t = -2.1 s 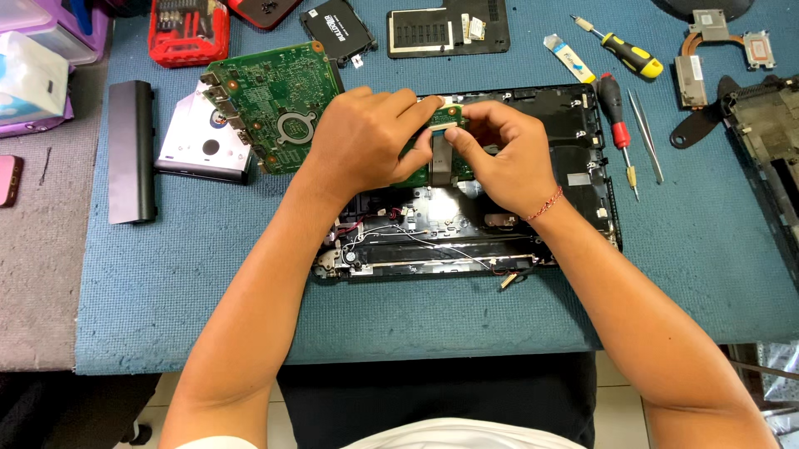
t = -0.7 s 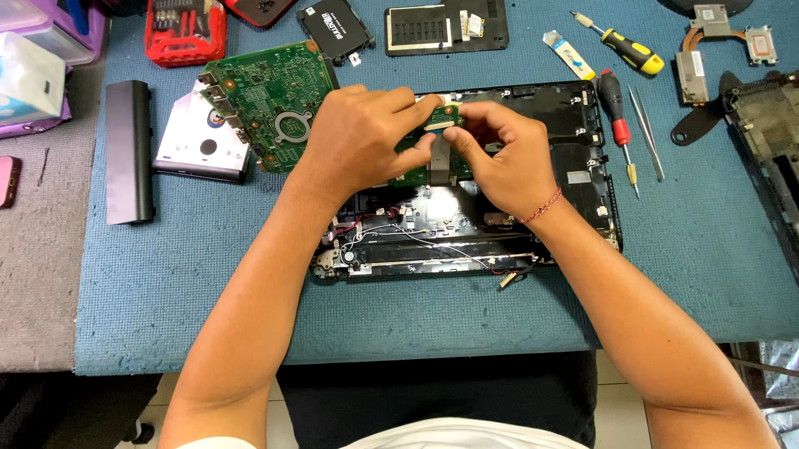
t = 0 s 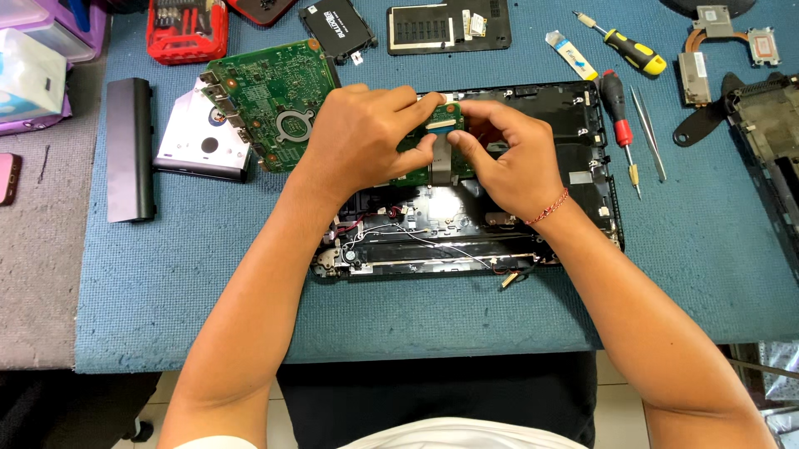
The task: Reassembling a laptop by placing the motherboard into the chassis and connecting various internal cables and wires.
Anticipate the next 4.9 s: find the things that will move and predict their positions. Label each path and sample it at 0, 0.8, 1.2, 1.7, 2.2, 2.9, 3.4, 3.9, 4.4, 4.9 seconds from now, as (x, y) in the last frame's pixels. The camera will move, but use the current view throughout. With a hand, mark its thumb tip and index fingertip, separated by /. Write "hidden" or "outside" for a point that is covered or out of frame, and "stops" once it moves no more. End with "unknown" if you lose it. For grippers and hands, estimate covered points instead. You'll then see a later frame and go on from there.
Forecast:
left hand: (434, 132)/(439, 99) (430, 132)/(429, 94) (430, 135)/(429, 95) (420, 123)/(429, 94) (404, 126)/(428, 93) (410, 121)/(432, 93) (431, 131)/(433, 97) (436, 128)/(431, 96) stops
right hand: (453, 129)/(453, 108) (443, 160)/(448, 168) (447, 159)/(451, 168) (449, 159)/(452, 168) (450, 158)/(451, 165) (447, 158)/(449, 167) (456, 156)/(450, 160) (451, 152)/(448, 151) (450, 144)/(448, 152) (456, 141)/(461, 144)

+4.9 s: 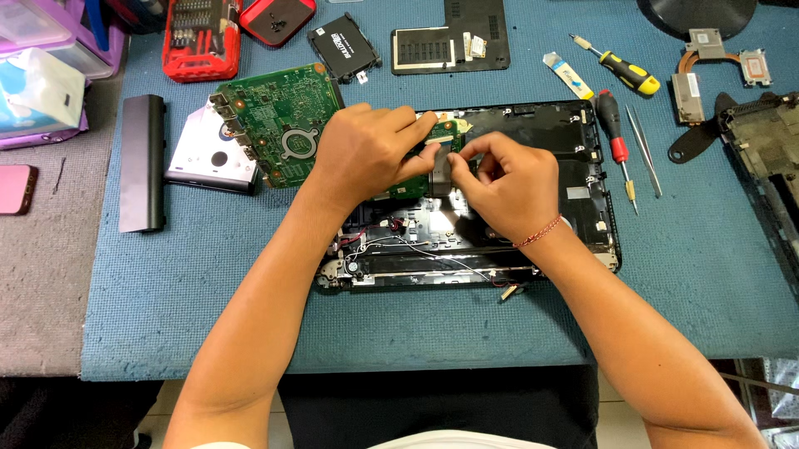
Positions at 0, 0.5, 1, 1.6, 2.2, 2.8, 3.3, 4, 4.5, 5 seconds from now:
green laptop motherboard: (317, 133) (317, 134) (317, 135) (315, 134) (313, 136) (314, 135) (316, 133) (318, 135) (312, 131) (333, 185)
left hand: (437, 141)/(432, 120) (437, 140)/(431, 120) (437, 140)/(433, 121) (432, 138)/(425, 122) (431, 144)/(424, 122) (430, 139)/(426, 122) (431, 139)/(427, 122) (423, 144)/(432, 119) (433, 150)/(430, 116) (430, 180)/(442, 159)
right hand: (456, 157)/(461, 160) (455, 139)/(450, 115) (459, 133)/(447, 119) (446, 137)/(443, 122) (447, 138)/(449, 123) (457, 135)/(446, 122) (455, 136)/(446, 123) (443, 149)/(444, 112) (473, 146)/(462, 108) (456, 183)/(449, 173)

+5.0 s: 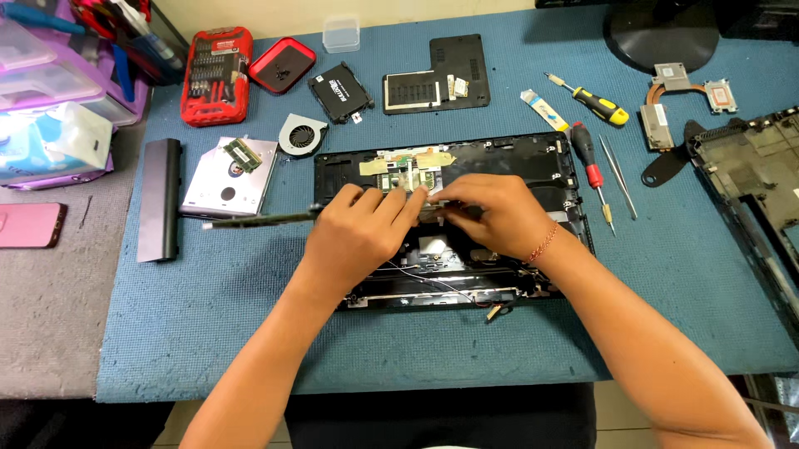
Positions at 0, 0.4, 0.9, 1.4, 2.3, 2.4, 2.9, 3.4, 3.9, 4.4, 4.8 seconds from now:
green laptop motherboard: (327, 215) (336, 242) (359, 247) (348, 253) (406, 213) (410, 215) (346, 195) (325, 178) (320, 192) (312, 176) (317, 174)
left hand: (414, 208)/(423, 189) (303, 264)/(181, 236) (300, 279)/(310, 286) (283, 284)/(297, 290) (391, 235)/(400, 248) (398, 252)/(413, 260) (278, 189)/(249, 198) (271, 174)/(236, 157) (263, 190)/(233, 173) (386, 228)/(395, 202) (401, 194)/(409, 173)
right hand: (439, 210)/(432, 201) (447, 204)/(434, 208) (461, 200)/(452, 201) (458, 203)/(449, 199) (470, 188)/(462, 168) (468, 189)/(461, 168) (454, 188)/(450, 184) (446, 189)/(439, 182) (443, 198)/(430, 189) (446, 202)/(437, 191) (443, 206)/(438, 191)

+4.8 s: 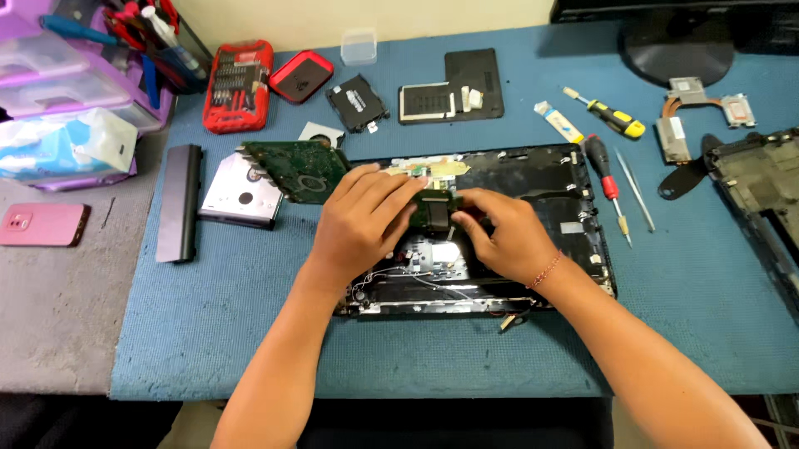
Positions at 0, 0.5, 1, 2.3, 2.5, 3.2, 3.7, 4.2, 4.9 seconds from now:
green laptop motherboard: (335, 178) (370, 187) (348, 186) (346, 187) (356, 178) (334, 167) (337, 172) (337, 172) (333, 180)
left hand: (416, 200)/(426, 178) (374, 216)/(356, 175) (169, 160)/(253, 106) (167, 161)/(249, 112) (217, 144)/(260, 111) (409, 197)/(414, 166) (417, 192)/(429, 171) (420, 192)/(432, 174) (422, 191)/(433, 181)
right hand: (457, 213)/(452, 198) (463, 214)/(461, 199) (466, 213)/(465, 200) (465, 212)/(465, 200) (467, 210)/(464, 197) (463, 210)/(457, 197) (455, 201)/(449, 189) (453, 197)/(441, 187) (459, 199)/(447, 190)

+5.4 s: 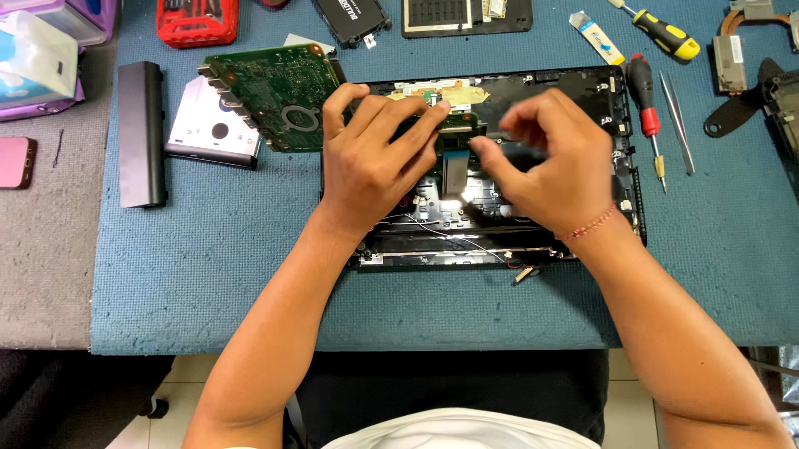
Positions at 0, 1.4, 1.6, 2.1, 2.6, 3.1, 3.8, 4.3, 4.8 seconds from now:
green laptop motherboard: (325, 111) (410, 76) (399, 69) (411, 58) (515, 89) (524, 101) (526, 133) (521, 157) (515, 156)
left hand: (433, 124)/(448, 108) (366, 95)/(323, 82) (347, 82)/(320, 74) (350, 80)/(325, 37) (416, 129)/(412, 104) (424, 133)/(433, 110) (389, 161)/(439, 132) (380, 167)/(438, 134) (319, 174)/(300, 132)
right hand: (476, 134)/(506, 128) (495, 121)/(505, 118) (510, 136)/(561, 46) (539, 85)/(560, 64) (635, 74)/(649, 60) (637, 86)/(647, 71) (641, 139)/(607, 97) (627, 155)/(599, 96) (611, 223)/(637, 172)

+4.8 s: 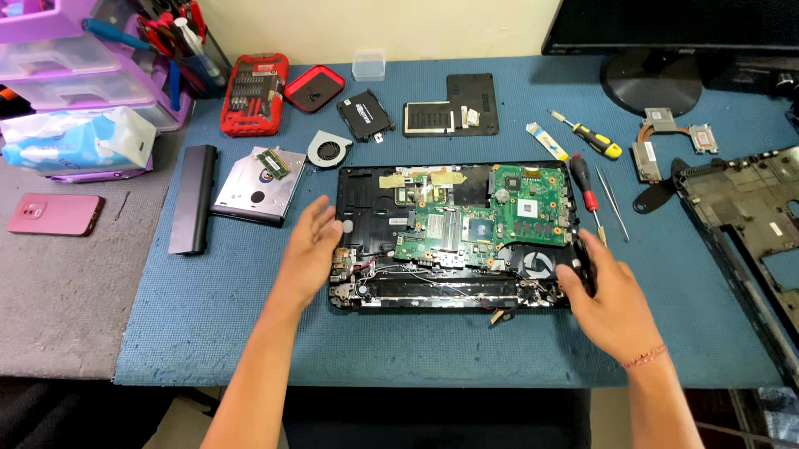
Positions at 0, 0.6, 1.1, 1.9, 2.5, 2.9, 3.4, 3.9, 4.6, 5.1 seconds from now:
green laptop motherboard: (489, 221) (497, 247) (430, 256) (398, 289) (404, 289) (403, 289) (399, 291) (390, 276) (385, 230) (369, 215)
black laptop chassis: (458, 237) (467, 293) (477, 302) (447, 294) (451, 281) stops
left hand: (338, 227)/(325, 197) (269, 279)/(337, 279) (453, 390)/(457, 391) (540, 370)/(540, 380) (489, 408)/(515, 378) (396, 378)/(344, 273) (383, 379)/(347, 267) (357, 334)/(357, 249) (386, 305)/(378, 295) (417, 206)/(461, 181)
right hand: (564, 273)/(582, 235) (595, 212)/(585, 193) (387, 164)/(375, 162) (334, 235)/(317, 222) (460, 309)/(426, 231) (461, 303)/(430, 231) (455, 305)/(429, 240) (445, 273)/(428, 250) (455, 217)/(448, 222) (473, 206)/(457, 222)

